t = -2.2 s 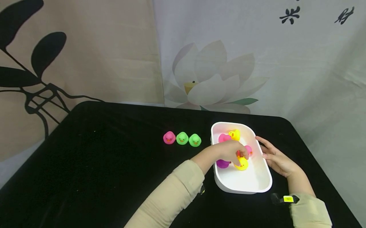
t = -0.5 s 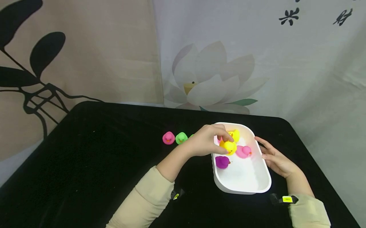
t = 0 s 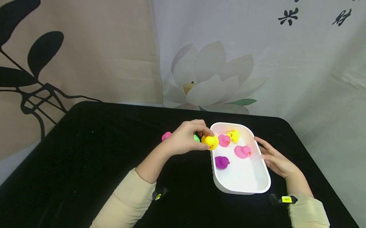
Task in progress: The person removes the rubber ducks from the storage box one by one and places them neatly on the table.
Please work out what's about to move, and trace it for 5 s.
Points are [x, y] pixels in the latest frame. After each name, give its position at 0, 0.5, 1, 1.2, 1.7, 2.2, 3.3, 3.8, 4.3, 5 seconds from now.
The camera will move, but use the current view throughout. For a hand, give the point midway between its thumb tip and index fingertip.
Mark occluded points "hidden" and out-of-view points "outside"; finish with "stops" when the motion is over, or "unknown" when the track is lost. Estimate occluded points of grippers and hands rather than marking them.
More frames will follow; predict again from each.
yellow rubber duck: [210, 142] [190, 137] [175, 133] [169, 132] [161, 131] [158, 133] [155, 137] stops
left hand: [208, 141] [186, 136] [170, 131] [165, 131] [156, 129] [153, 131] [151, 133] [151, 133] [153, 129] [173, 127]

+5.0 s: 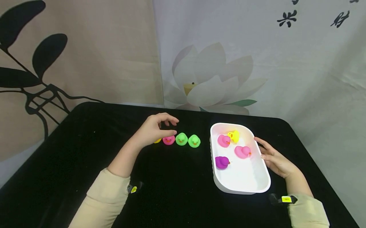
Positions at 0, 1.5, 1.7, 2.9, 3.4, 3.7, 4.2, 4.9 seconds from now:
purple rubber duck: [222, 163] [222, 163] [222, 163] [222, 162] [223, 159] [224, 156] [222, 152] [209, 150]
left hand: [174, 127] [222, 155] [222, 156] [224, 160] [225, 158] [226, 155] [223, 152] [211, 151]

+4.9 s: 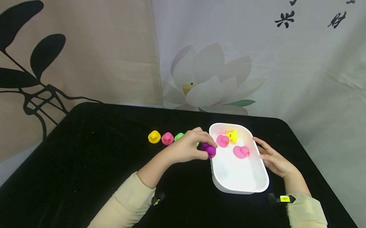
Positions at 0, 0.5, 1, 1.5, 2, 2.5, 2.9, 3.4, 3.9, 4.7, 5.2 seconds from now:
purple rubber duck: [208, 150] [193, 149] [179, 141] [167, 134] [157, 132] [150, 132] [146, 131] [143, 133] [142, 135] stops
left hand: [210, 151] [193, 149] [178, 140] [164, 134] [155, 131] [148, 130] [143, 129] [141, 130] [140, 132] stops

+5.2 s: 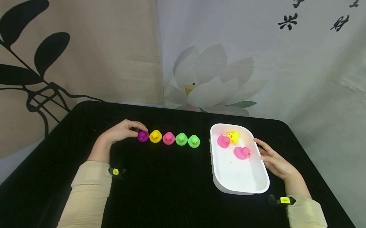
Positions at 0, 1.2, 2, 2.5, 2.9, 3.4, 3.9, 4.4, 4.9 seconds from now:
left hand: [140, 132] [169, 126] [199, 138] [219, 146] [233, 148] [243, 149] [247, 147] [245, 148] [243, 150]

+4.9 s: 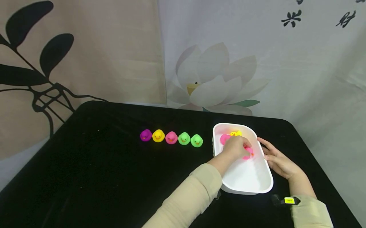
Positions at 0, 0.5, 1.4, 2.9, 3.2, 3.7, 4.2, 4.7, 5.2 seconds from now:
pink rubber duck: [247, 153] [244, 151] [245, 150] [236, 143] [226, 141] [207, 140] [190, 137] [172, 133] [158, 128]
left hand: [247, 150] [244, 149] [246, 147] [235, 140] [225, 139] [206, 138] [188, 135] [169, 132] [155, 127]

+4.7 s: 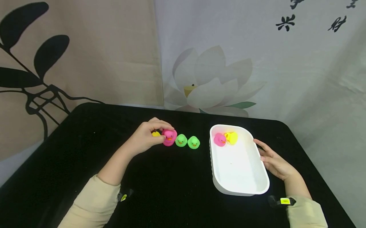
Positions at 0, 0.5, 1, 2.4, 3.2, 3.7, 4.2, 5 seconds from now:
pink rubber duck: [169, 135] [155, 130] [144, 129] [129, 134] [130, 135] [130, 135] [130, 135] hidden
left hand: [166, 134] [152, 129] [139, 127] [126, 131] [126, 132] [130, 126] [139, 120] [161, 125]

